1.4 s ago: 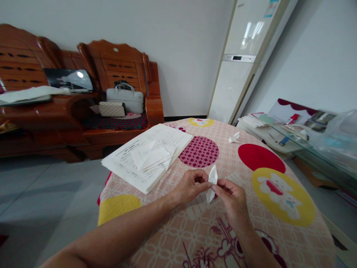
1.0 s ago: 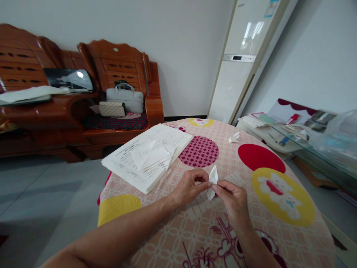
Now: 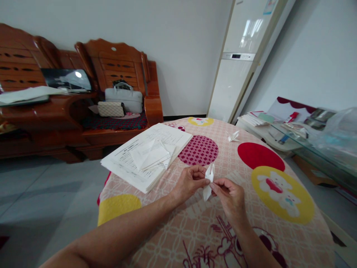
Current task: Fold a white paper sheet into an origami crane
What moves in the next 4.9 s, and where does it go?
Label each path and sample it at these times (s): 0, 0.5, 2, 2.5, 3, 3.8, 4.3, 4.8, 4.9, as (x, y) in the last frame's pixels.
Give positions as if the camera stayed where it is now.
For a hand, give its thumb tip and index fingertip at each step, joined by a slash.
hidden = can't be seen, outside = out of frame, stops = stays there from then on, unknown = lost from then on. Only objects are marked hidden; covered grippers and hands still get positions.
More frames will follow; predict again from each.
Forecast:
white folded origami paper: (209, 182) (209, 182) (208, 187) (208, 189) (209, 190) (210, 192) (210, 196) (207, 202) (207, 202)
left hand: (213, 182)/(208, 176) (213, 182)/(207, 177) (215, 189)/(209, 178) (212, 186)/(209, 173) (211, 185)/(210, 175) (214, 186)/(208, 185) (214, 186)/(208, 187) (212, 184)/(206, 185) (210, 181)/(205, 183)
right hand: (212, 184)/(212, 187) (212, 185)/(212, 187) (212, 185)/(212, 192) (210, 186)/(212, 191) (210, 187)/(210, 192) (209, 188)/(212, 195) (210, 193)/(210, 197) (207, 199)/(205, 200) (206, 199)/(205, 201)

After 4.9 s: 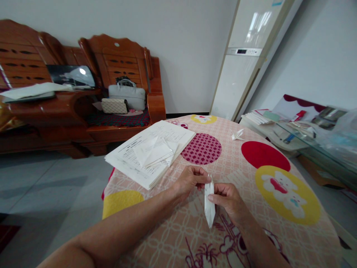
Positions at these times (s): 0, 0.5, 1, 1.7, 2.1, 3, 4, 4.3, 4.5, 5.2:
white folded origami paper: (210, 200) (209, 197) (209, 198) (211, 186) (213, 191) (216, 192) (213, 188) (212, 191) (212, 192) (211, 197)
left hand: (214, 179)/(208, 181) (216, 189)/(212, 189) (215, 186)/(207, 188) (214, 181)/(209, 184) (215, 185)/(214, 186) (219, 187)/(215, 189) (218, 185)/(211, 188) (216, 185)/(210, 187) (216, 184)/(207, 184) (207, 166)/(203, 170)
right hand: (209, 197)/(208, 199) (209, 194)/(212, 199) (208, 195)/(210, 199) (215, 186)/(215, 186) (217, 185)/(217, 192) (219, 186)/(219, 194) (214, 190)/(214, 197) (212, 191)/(214, 200) stops

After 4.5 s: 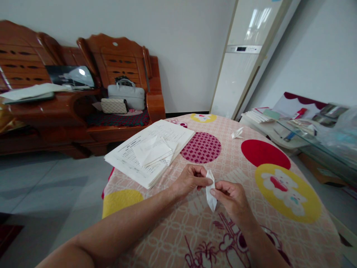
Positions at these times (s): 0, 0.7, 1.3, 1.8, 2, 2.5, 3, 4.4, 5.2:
white folded origami paper: (211, 191) (211, 196) (217, 201) (217, 171) (221, 173) (223, 176) (214, 185) (207, 195) (212, 182)
left hand: (215, 182)/(206, 183) (206, 164)/(202, 169) (213, 187)/(207, 189) (210, 171)/(205, 174) (213, 174)/(208, 177) (218, 185)/(212, 184) (217, 183)/(211, 183) (204, 162)/(203, 168) (213, 178)/(209, 181)
right hand: (212, 190)/(213, 198) (211, 192)/(215, 199) (211, 193)/(215, 199) (223, 178)/(218, 180) (217, 179)/(215, 182) (219, 182)/(217, 185) (211, 189)/(211, 195) (206, 196)/(208, 204) (214, 183)/(212, 191)

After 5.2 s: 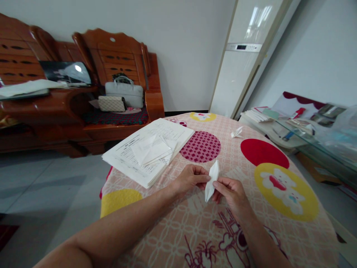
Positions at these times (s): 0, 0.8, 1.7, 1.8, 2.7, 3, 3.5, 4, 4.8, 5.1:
white folded origami paper: (212, 181) (211, 187) (208, 194) stops
left hand: (213, 178)/(209, 181) (210, 185)/(212, 181) (206, 188)/(212, 184) (205, 189)/(209, 189) (202, 195)/(209, 189) (201, 195)/(208, 189) (202, 192)/(209, 189) (205, 198)/(209, 192) (206, 194)/(204, 195) (206, 188)/(206, 190)
right hand: (213, 182)/(211, 190) (217, 185)/(218, 186) (211, 198)/(211, 192) (211, 197)/(209, 190) (215, 196)/(207, 191) (216, 197)/(209, 197) (214, 199)/(210, 199) (216, 194)/(210, 199) (216, 194)/(212, 199) (212, 190)/(215, 197)

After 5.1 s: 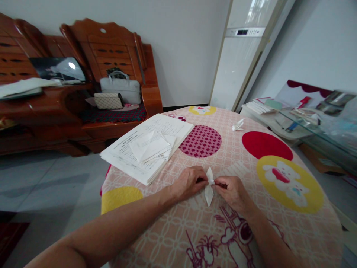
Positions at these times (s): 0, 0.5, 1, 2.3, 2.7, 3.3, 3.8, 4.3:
left hand: (206, 183)/(207, 185) (205, 180)/(205, 184) (205, 187)/(205, 191) (207, 177)/(203, 180) (206, 177)/(202, 179) (203, 180)/(210, 173) (204, 183)/(210, 179) (205, 184)/(208, 182)
right hand: (213, 185)/(216, 192) (214, 184)/(213, 187) (215, 188)/(211, 193) (211, 180)/(213, 189) (211, 179)/(213, 188) (211, 180)/(213, 186) (210, 181)/(215, 190) (212, 177)/(217, 186)

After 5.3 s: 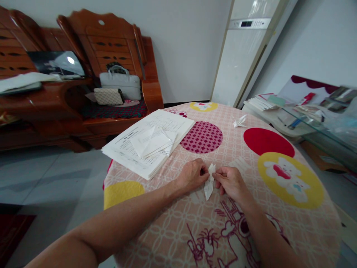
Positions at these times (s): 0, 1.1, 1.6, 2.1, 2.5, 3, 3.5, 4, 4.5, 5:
left hand: (207, 174)/(206, 176) (209, 177)/(212, 176) (209, 177)/(212, 176) (208, 177)/(212, 175) (209, 178)/(212, 175) (208, 177)/(213, 174) (209, 177)/(214, 174) (207, 173)/(212, 170) (203, 173)/(213, 172) (205, 173)/(215, 167)
right hand: (214, 174)/(216, 180) (215, 179)/(216, 181) (216, 180)/(215, 181) (216, 181)/(215, 180) (215, 178)/(215, 179) (215, 179)/(212, 173) (215, 179)/(214, 170) (215, 179)/(214, 167) (216, 180)/(216, 184) (211, 175)/(213, 183)

